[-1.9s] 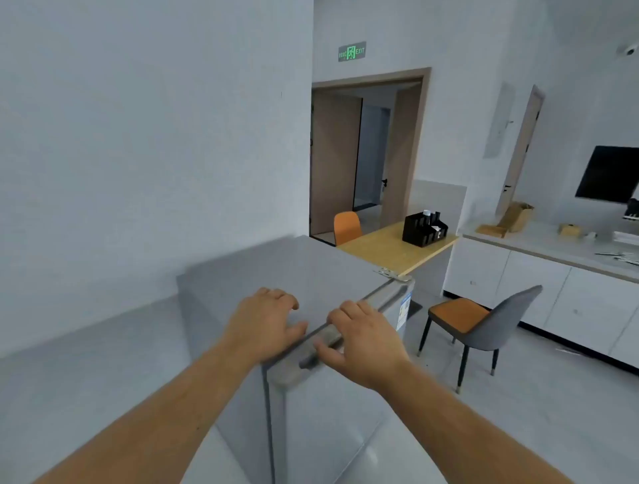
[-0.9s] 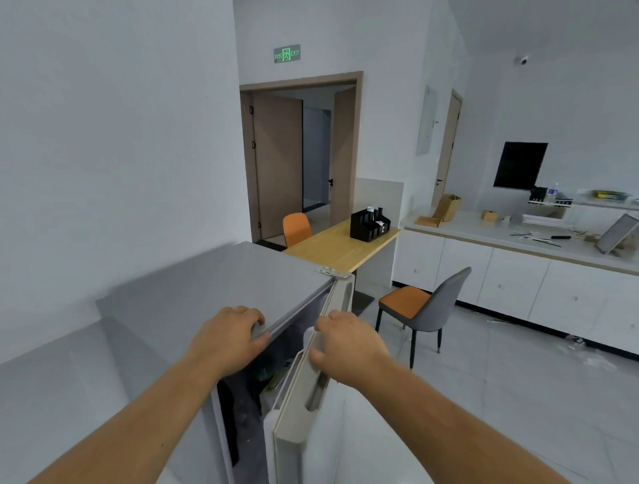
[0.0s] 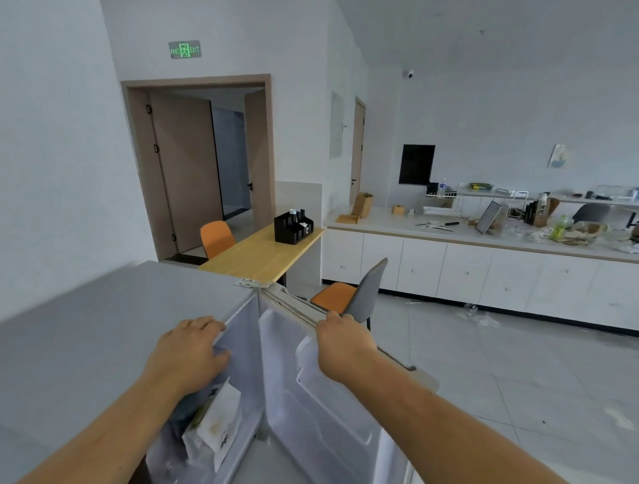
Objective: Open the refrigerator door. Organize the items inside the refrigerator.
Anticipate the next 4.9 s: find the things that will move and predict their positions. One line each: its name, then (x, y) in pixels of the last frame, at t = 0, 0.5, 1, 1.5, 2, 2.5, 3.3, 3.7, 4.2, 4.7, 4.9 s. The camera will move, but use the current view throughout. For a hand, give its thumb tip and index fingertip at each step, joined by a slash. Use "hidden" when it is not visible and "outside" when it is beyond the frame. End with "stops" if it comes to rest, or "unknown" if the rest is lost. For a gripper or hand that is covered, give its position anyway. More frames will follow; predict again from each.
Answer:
gray refrigerator door: (334, 394) (346, 375) (351, 367) (348, 358) stops
white package with yellow label: (213, 426) (213, 426) (213, 426) (219, 415) (215, 424) (231, 402) (219, 384) stops
clear plastic cup: hidden hidden hidden (185, 394) hidden hidden (197, 382) (209, 408) (194, 412) stops
left hand: (228, 347)/(224, 324) (228, 356)/(223, 330) (224, 385)/(212, 360) (221, 423)/(208, 411) (221, 438)/(213, 434) (251, 409)/(240, 398) (176, 405)/(170, 410) (206, 450)/(193, 449) (193, 480)/(175, 476) (204, 471)/(202, 463) (193, 475)/(185, 467)
right hand: (333, 348)/(326, 335) (359, 346)/(350, 310) (363, 336)/(362, 303) (239, 379)/(247, 388) (213, 398)/(217, 404) (227, 375)/(220, 372) (209, 388)/(203, 383) (228, 422)/(222, 416) (220, 448)/(216, 432) (225, 464)/(215, 456) (225, 451)/(216, 445)

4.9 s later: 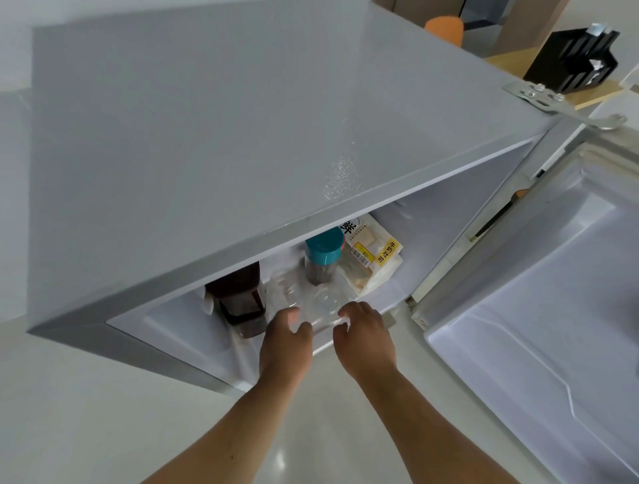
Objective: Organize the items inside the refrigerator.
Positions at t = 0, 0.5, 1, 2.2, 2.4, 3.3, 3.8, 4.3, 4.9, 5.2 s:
clear plastic cup: (286, 291) (287, 287) (318, 289) (329, 287) (329, 287) (329, 287) (329, 287) (329, 287) (329, 287) (331, 295)
dark brown lidded container: (237, 287) (237, 287) (237, 287) (255, 273) (283, 267) (280, 278) (293, 272) (295, 282) stops
dark brown lidded container: (249, 321) (249, 321) (249, 321) (249, 321) (249, 321) (249, 321) (249, 321) (241, 297) (260, 301) (260, 301)
left hand: (303, 324)/(300, 306) (297, 284)/(290, 285) (330, 319)/(301, 283) (259, 281)/(283, 293) (289, 276)/(314, 287) (295, 339)/(273, 312) (306, 330)/(288, 296) (211, 376)/(213, 340) (290, 331)/(287, 325) (308, 304)/(311, 309)
right hand: (344, 325)/(338, 309) (299, 297)/(298, 273) (330, 311)/(331, 274) (270, 254)/(277, 266) (300, 246)/(305, 267) (289, 325)/(268, 299) (301, 327)/(277, 290) (267, 335)/(237, 306) (344, 297)/(339, 294) (347, 277)/(346, 297)

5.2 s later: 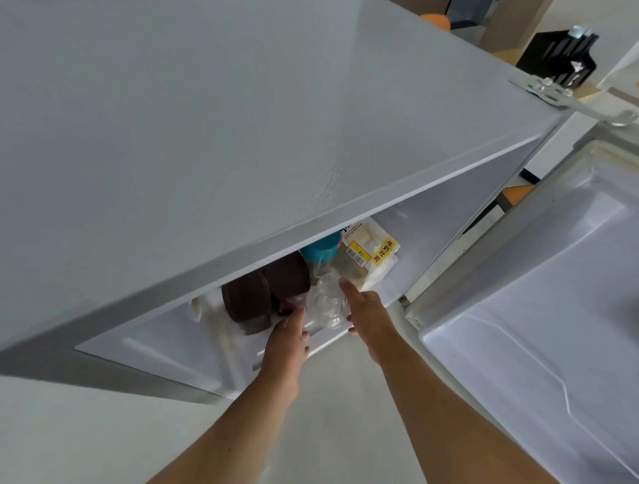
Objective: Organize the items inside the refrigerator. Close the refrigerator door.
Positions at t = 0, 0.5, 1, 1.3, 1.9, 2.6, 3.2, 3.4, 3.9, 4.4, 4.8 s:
gray refrigerator door: (549, 319) (549, 319) (549, 319) (549, 319) (549, 319) (549, 319) (549, 319) (549, 319) (549, 319) outside outside
clear plastic cup: (326, 302) (328, 319) outside outside outside (124, 429) outside outside hidden hidden hidden
clear plastic cup: (326, 296) (329, 312) outside outside (101, 483) (128, 421) outside outside hidden hidden hidden
left hand: (302, 306)/(304, 310) (317, 304)/(313, 308) (343, 474)/(332, 451) outside (114, 447)/(138, 443) (131, 406)/(146, 397) outside/(247, 472) outside/(363, 413) outside/(547, 166) (387, 238)/(396, 159) (374, 196)/(386, 151)
right hand: (342, 277)/(341, 297) (339, 293)/(343, 307) (381, 461)/(374, 435) outside (160, 428)/(188, 420) (154, 404)/(204, 385) outside/(312, 455) outside/(441, 436) unknown

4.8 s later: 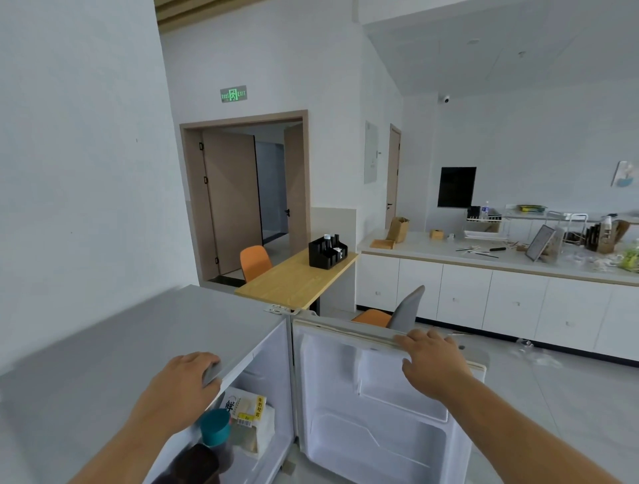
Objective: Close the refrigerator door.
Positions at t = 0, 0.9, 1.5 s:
gray refrigerator door: (379, 404) (348, 425) (285, 432)
right hand: (407, 357)/(397, 335) (333, 397)/(328, 407) (252, 415)/(258, 422)

